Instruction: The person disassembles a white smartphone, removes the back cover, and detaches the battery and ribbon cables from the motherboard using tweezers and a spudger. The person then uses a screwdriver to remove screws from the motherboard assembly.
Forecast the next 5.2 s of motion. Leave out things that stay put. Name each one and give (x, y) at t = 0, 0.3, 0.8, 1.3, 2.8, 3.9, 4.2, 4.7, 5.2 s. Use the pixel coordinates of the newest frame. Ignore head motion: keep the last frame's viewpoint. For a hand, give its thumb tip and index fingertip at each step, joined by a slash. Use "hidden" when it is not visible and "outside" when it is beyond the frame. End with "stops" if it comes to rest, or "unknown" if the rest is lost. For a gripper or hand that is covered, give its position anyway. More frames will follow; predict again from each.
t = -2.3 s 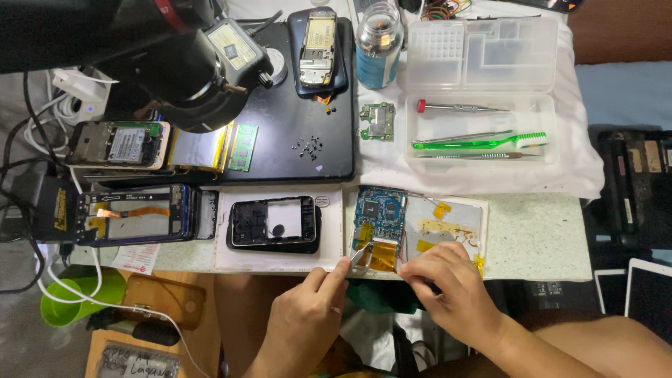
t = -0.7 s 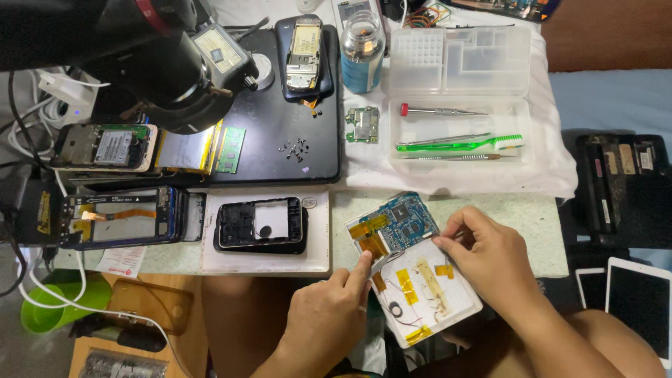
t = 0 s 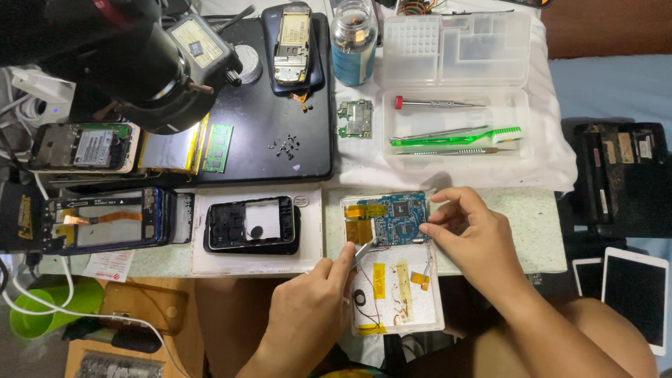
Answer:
opened white device with blue circuit board: (392, 262) (393, 262) (390, 260) (392, 262) (392, 262) (391, 267) (400, 278) (393, 292) (389, 285)
curved metal tweezers: (354, 260) (357, 242) (362, 236) (349, 227) (362, 231) (354, 286) (345, 307) (312, 298) (332, 307)
left hand: (338, 286)/(347, 242) (335, 274)/(352, 237) (340, 269)/(361, 231) (326, 258)/(348, 224) (344, 264)/(358, 227) (362, 305)/(347, 292) (367, 328)/(351, 313) (346, 328)/(323, 316) (355, 334)/(341, 323)
right hand: (426, 229)/(434, 202) (427, 226)/(432, 201) (426, 227)/(428, 203) (425, 227)/(427, 205) (426, 226)/(421, 198) (407, 253)/(411, 187) (410, 256)/(415, 186) (408, 263)/(409, 190) (412, 253)/(399, 206)

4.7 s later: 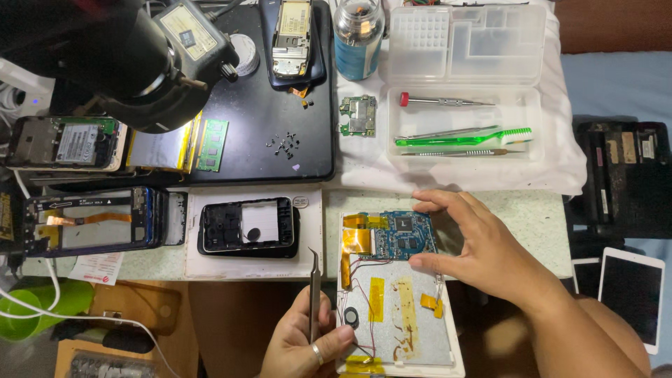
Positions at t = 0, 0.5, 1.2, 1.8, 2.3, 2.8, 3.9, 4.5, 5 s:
opened white device with blue circuit board: (397, 294) (392, 287) (395, 287) (396, 285) (397, 282) (395, 278) (395, 277) stops
curved metal tweezers: (314, 299) (333, 307) (337, 317) (340, 314) (344, 312) (342, 309) (342, 309) (343, 310) (348, 314)
left hand: (348, 330)/(325, 317) (356, 334)/(342, 323) (359, 335)/(343, 332) (363, 332)/(342, 328) (367, 330)/(348, 327) (365, 326)/(346, 324) (366, 325)/(345, 324) (366, 327)/(345, 325) (373, 325)/(353, 319)
right hand: (413, 265)/(415, 191) (416, 255)/(404, 207) (413, 242)/(400, 201) (412, 239)/(395, 212) (397, 236)/(392, 211) (449, 179)/(439, 180) (462, 182)/(458, 193) (419, 250)/(425, 204) (420, 254)/(425, 200)

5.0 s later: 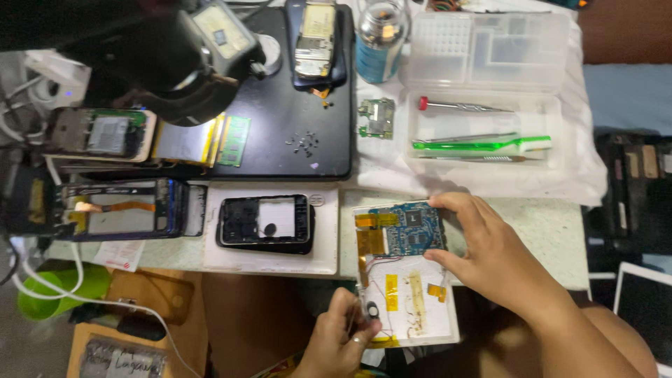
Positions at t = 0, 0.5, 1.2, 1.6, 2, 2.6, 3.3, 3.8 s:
opened white device with blue circuit board: (406, 274) (408, 264) (413, 271) (413, 271) (402, 262) (398, 258) (449, 245) (449, 244)
curved metal tweezers: (354, 313) (263, 124) (442, 133) (456, 135) (473, 138) stops
silver screwdriver with red cap: (464, 106) (464, 106) (464, 106) (491, 112) (417, 115) (327, 214) (363, 229) (369, 225)
left hand: (378, 325)/(359, 318) (254, 154)/(253, 121) (404, 142)/(421, 133) (465, 118)/(463, 114) (382, 144)/(395, 124) (310, 219)/(267, 213) (358, 231)/(343, 220) (365, 226)/(357, 216)
right hand: (429, 256)/(438, 203) (428, 233)/(444, 227) (569, 140)/(577, 146) (553, 138)/(570, 135) (387, 289)/(416, 220) (357, 301)/(386, 221) (463, 284)/(415, 225) (460, 284)/(413, 227)

